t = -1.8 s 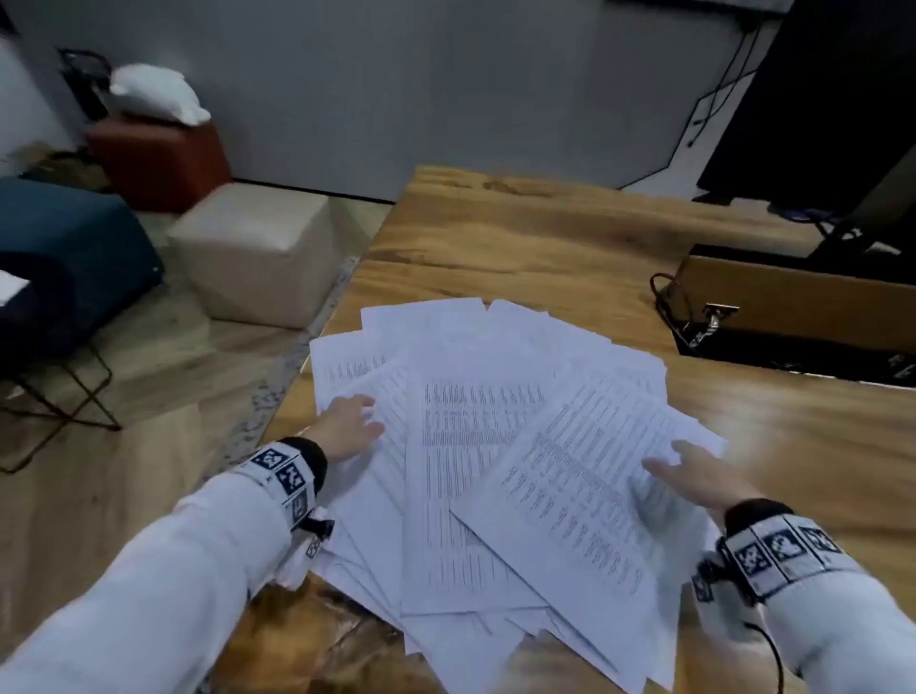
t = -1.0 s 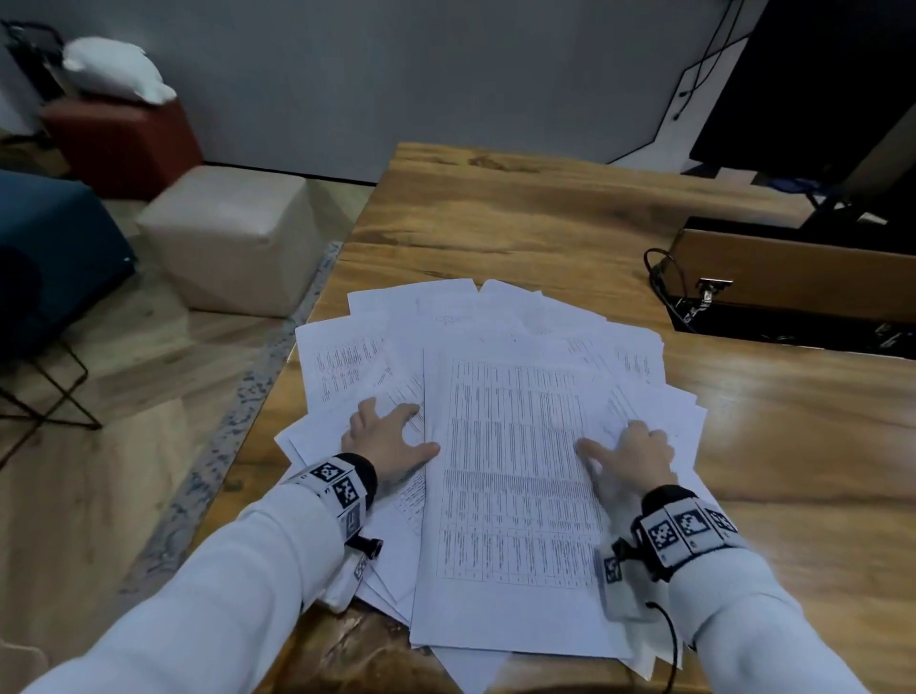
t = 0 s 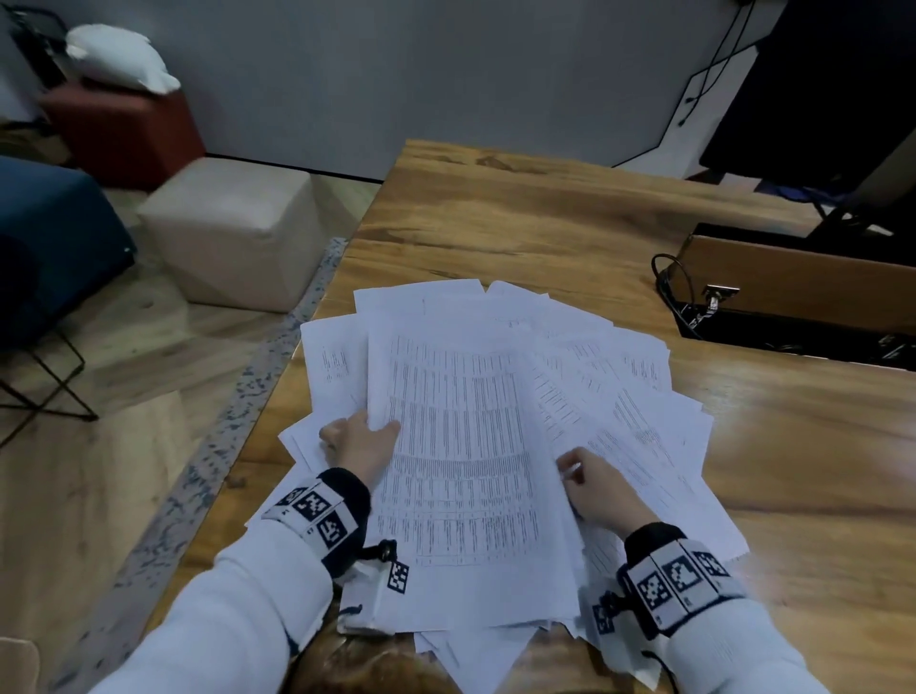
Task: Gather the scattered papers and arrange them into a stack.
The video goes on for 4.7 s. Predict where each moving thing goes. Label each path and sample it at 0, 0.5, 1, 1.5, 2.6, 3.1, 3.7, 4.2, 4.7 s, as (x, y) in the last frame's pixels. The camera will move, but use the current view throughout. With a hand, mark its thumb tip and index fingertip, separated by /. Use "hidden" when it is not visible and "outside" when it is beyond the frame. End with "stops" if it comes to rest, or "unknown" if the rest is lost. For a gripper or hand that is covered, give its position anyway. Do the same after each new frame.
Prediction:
stack of white printed papers: (475, 465) (468, 451) (461, 451) (442, 460) (466, 462) (454, 453) (461, 450) (460, 457) (477, 460)
left hand: (391, 421)/(386, 424) (385, 416)/(390, 426) (386, 410)/(356, 379) (382, 397)/(382, 385) (407, 431)/(398, 408) (387, 427)/(380, 417) (394, 425)/(385, 413) (396, 416)/(392, 404) (434, 416)/(429, 395)
right hand: (567, 472)/(553, 472) (575, 457)/(575, 461) (591, 443)/(592, 444) (555, 423)/(554, 427) (541, 405)/(527, 406) (565, 443)/(575, 431) (571, 411)/(574, 419) (595, 435)/(621, 449) (555, 392)/(549, 412)

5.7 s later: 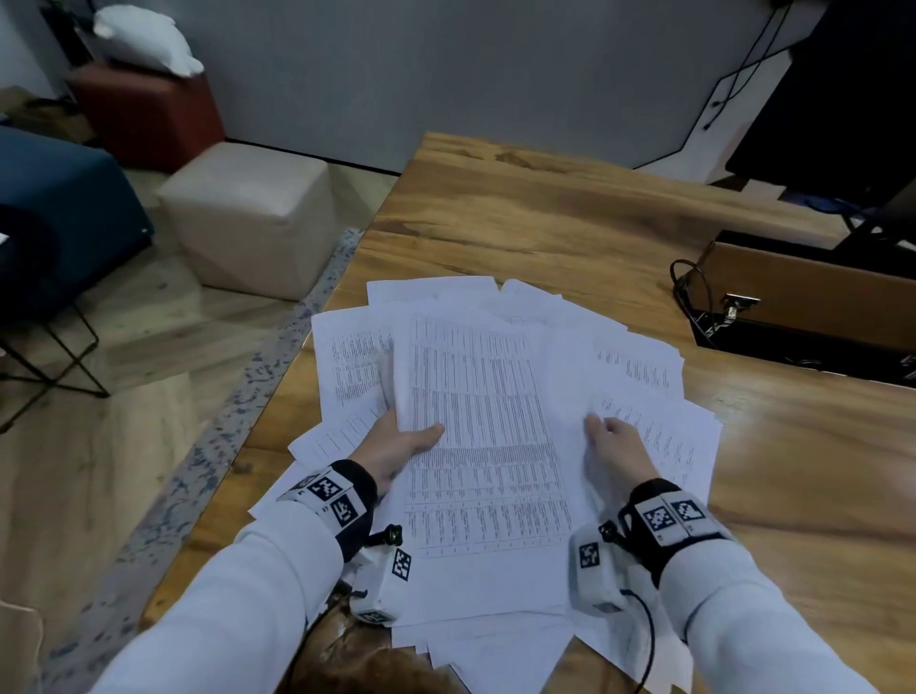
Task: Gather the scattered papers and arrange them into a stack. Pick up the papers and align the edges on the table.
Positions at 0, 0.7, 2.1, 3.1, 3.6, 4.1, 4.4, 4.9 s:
stack of white printed papers: (490, 455) (483, 470) (489, 468) (480, 446) (477, 454) (485, 458) (485, 442) (502, 431)
left hand: (446, 429)/(435, 406) (414, 432)/(391, 392) (414, 432)/(403, 403) (403, 399)/(384, 403) (399, 422)/(381, 397) (429, 417)/(431, 411) (415, 415)/(412, 402) (429, 415)/(366, 378)
right hand: (588, 411)/(583, 435) (598, 449)/(626, 437) (623, 452)/(618, 445) (595, 457)/(582, 449) (597, 435)/(608, 436) (578, 430)/(563, 451) (586, 433)/(571, 443) (569, 451)/(565, 435)

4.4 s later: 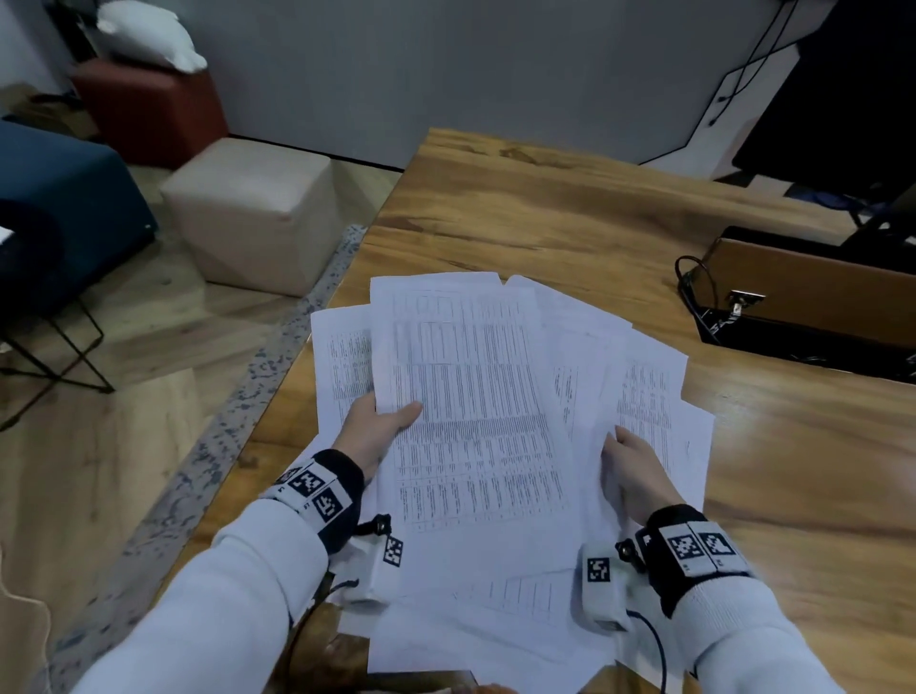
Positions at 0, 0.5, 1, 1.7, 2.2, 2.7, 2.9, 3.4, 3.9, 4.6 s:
stack of white printed papers: (490, 436) (506, 426) (574, 192) (574, 266) (555, 288) (554, 291) (546, 292) (559, 293) (451, 438) (477, 426)
left hand: (420, 409)/(416, 397) (434, 409)/(371, 373) (486, 271)/(465, 250) (510, 233)/(428, 167) (502, 174)/(456, 110) (472, 91)/(464, 104) (466, 90)/(426, 102) (490, 333)/(483, 304) (385, 416)/(372, 410) (414, 399)/(409, 393)
right hand: (591, 428)/(575, 438) (573, 446)/(570, 430) (655, 308)/(660, 282) (654, 272)/(668, 229) (663, 297)/(654, 257) (640, 273)/(650, 230) (607, 311)/(616, 287) (579, 355)/(594, 322) (594, 486)/(632, 458) (592, 463)/(624, 434)

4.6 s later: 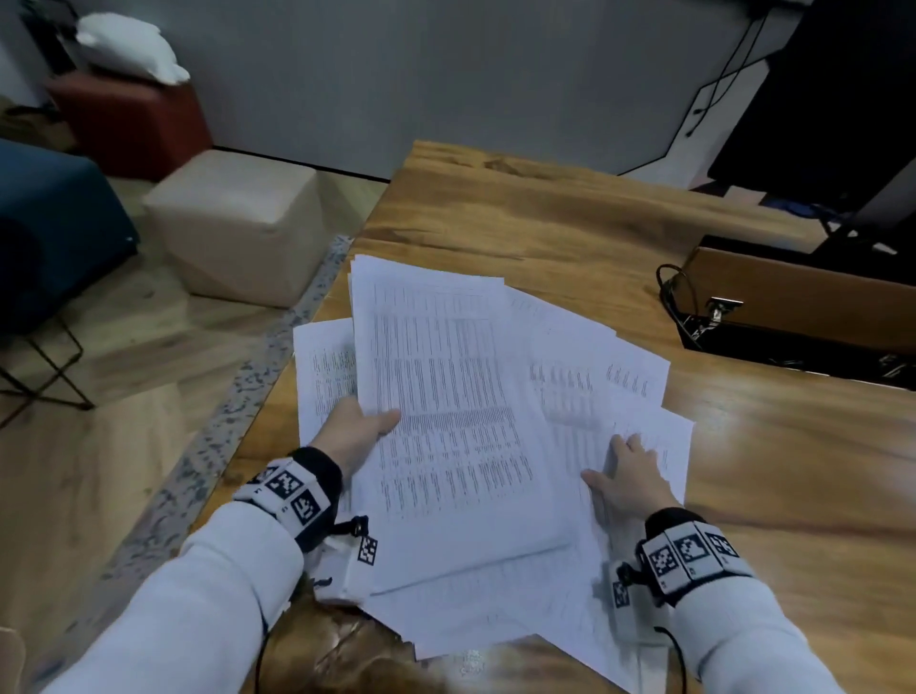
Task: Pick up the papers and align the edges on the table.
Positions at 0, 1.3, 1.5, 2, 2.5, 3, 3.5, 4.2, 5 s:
stack of white printed papers: (465, 436) (479, 459) (481, 459) (487, 458) (497, 464) (507, 471) (539, 418) (523, 473) (519, 480)
left hand: (401, 411)/(396, 405) (414, 440)/(409, 392) (416, 438)/(403, 397) (421, 420)/(414, 387) (445, 433)/(417, 365) (479, 452)/(444, 416) (463, 380)/(452, 377) (411, 406)/(405, 387) (473, 395)/(430, 377)
right hand: (580, 471)/(611, 441) (585, 440)/(592, 423) (590, 448)/(595, 455) (556, 451)/(576, 425) (565, 439)/(570, 452) (565, 446)/(570, 435) (604, 416)/(615, 400) (607, 463)/(604, 451) (591, 455)/(585, 445)

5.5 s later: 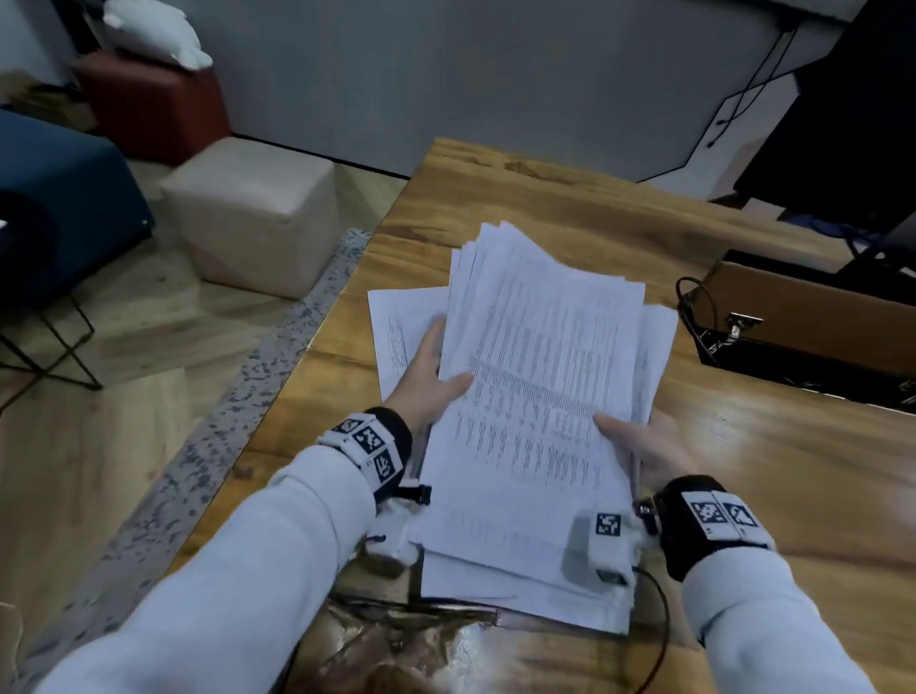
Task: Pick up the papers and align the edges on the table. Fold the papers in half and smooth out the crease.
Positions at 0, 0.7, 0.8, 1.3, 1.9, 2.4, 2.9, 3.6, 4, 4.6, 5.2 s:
stack of white printed papers: (532, 412) (494, 428) (499, 428) (499, 477) (504, 491) (511, 432) (595, 233) (585, 322) (586, 333) (569, 346) (546, 332)
left hand: (472, 374)/(448, 322) (401, 389)/(394, 379) (411, 388)/(398, 364) (457, 415)/(423, 399) (464, 459)/(450, 408) (448, 432)/(443, 390) (487, 290)/(463, 257) (558, 228)/(497, 137) (556, 186)/(520, 92) (515, 255)/(482, 166) (492, 329)/(478, 299)
right hand: (594, 424)/(598, 414) (558, 419)/(564, 401) (566, 423)/(570, 405) (559, 458)/(562, 442) (599, 475)/(620, 478) (584, 443)/(578, 436) (645, 335)/(667, 302) (720, 264)/(697, 215) (723, 242)/(763, 177) (696, 297)/(713, 230) (579, 374)/(594, 344)

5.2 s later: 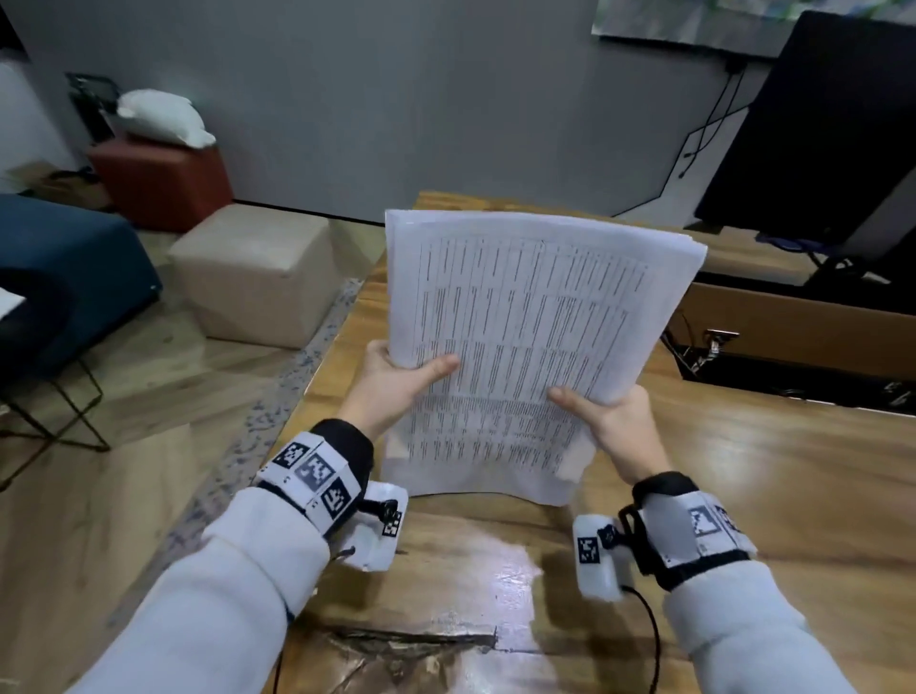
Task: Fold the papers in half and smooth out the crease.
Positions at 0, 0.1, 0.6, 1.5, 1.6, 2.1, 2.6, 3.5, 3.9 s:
stack of white printed papers: (515, 358) (506, 347) (457, 293) (499, 395) (500, 404) (504, 405) (500, 408) stops
left hand: (464, 358)/(451, 333) (448, 338)/(438, 321) (404, 322)/(406, 323) (406, 386)/(396, 364) (399, 383)/(391, 359) (408, 368)/(399, 341) (404, 356)/(397, 331) (398, 372)/(388, 355) (403, 390)/(400, 359)
right hand: (551, 393)/(561, 365) (553, 401)/(552, 377) (554, 383)/(553, 361) (592, 416)/(601, 394) (599, 405)/(609, 380) (625, 376)/(634, 363) (648, 360)/(640, 362) (606, 400)/(616, 375) (628, 375)/(647, 351)

